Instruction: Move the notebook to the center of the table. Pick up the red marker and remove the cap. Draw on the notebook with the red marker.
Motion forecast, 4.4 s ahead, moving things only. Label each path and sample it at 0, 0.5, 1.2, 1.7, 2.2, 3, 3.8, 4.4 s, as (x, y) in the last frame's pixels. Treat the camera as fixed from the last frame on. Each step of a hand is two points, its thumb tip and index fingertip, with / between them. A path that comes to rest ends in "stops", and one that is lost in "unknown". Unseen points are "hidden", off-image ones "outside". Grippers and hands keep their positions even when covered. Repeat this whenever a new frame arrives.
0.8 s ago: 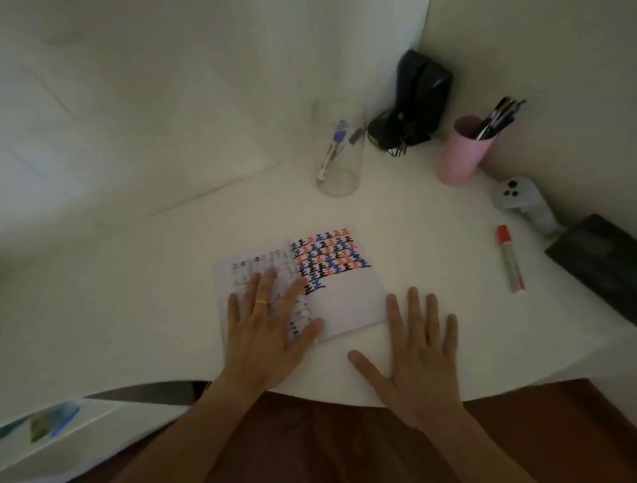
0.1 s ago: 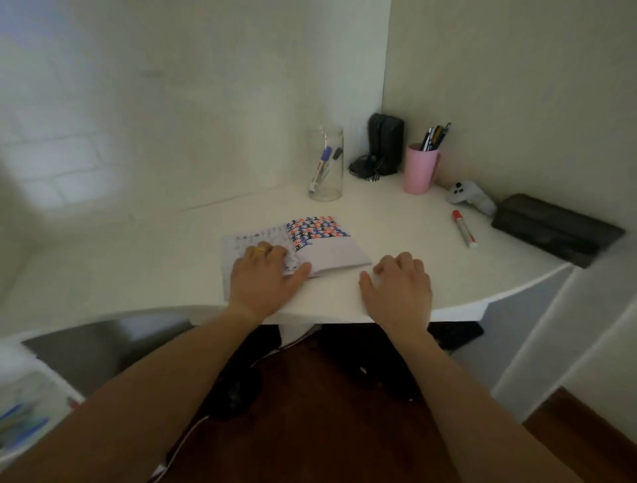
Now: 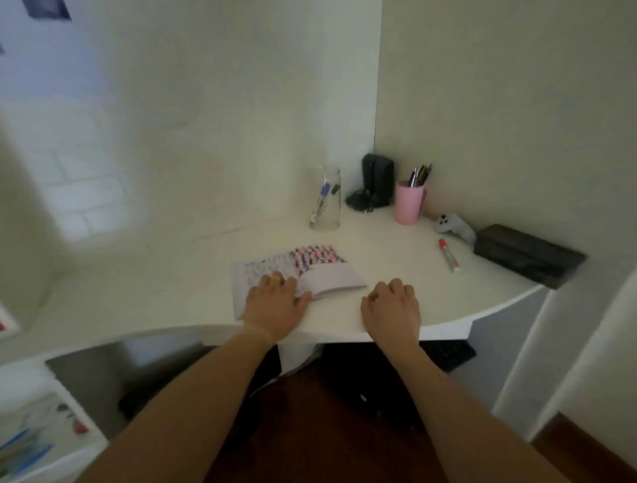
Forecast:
red marker: (450, 256) (450, 256) (355, 242) (336, 254) (311, 238) (325, 233) (352, 237) (341, 255)
red marker cap: (442, 244) (442, 244) (345, 242) (338, 274) (293, 246) (309, 244) (298, 256) (302, 267)
left hand: (308, 294)/(289, 289) (305, 303)/(312, 296) (309, 286)/(313, 287) (296, 225)/(301, 239) (302, 240)/(303, 234) (301, 235)/(297, 251) (301, 253)/(297, 254) (304, 265)/(303, 264)
right hand: (369, 303)/(377, 308) (388, 286)/(391, 272) (353, 246)/(350, 236) (332, 224)/(328, 232) (317, 232)/(315, 231) (314, 227)/(308, 239) (330, 233)/(329, 231) (322, 261)/(321, 261)

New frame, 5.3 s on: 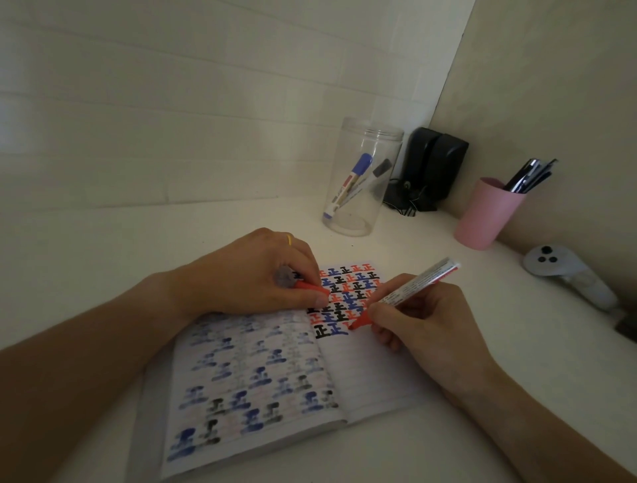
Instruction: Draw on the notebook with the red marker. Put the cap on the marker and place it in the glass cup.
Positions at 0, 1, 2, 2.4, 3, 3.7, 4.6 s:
red marker: (406, 292) (410, 289) (401, 237) (386, 241) (371, 277) (404, 220) (408, 85)
red marker cap: (312, 289) (312, 290) (317, 232) (321, 232) (349, 238) (403, 200) (433, 69)
left hand: (330, 299)/(326, 292) (329, 300)/(327, 293) (310, 243)/(312, 223) (312, 238)/(313, 222) (323, 242)/(337, 216) (329, 256)/(331, 251) (305, 232)/(308, 229)
right hand: (371, 308)/(368, 309) (374, 305)/(373, 307) (393, 235)/(386, 227) (377, 242)/(368, 235) (358, 240)/(337, 278) (408, 206)/(382, 225) (414, 76)/(424, 68)

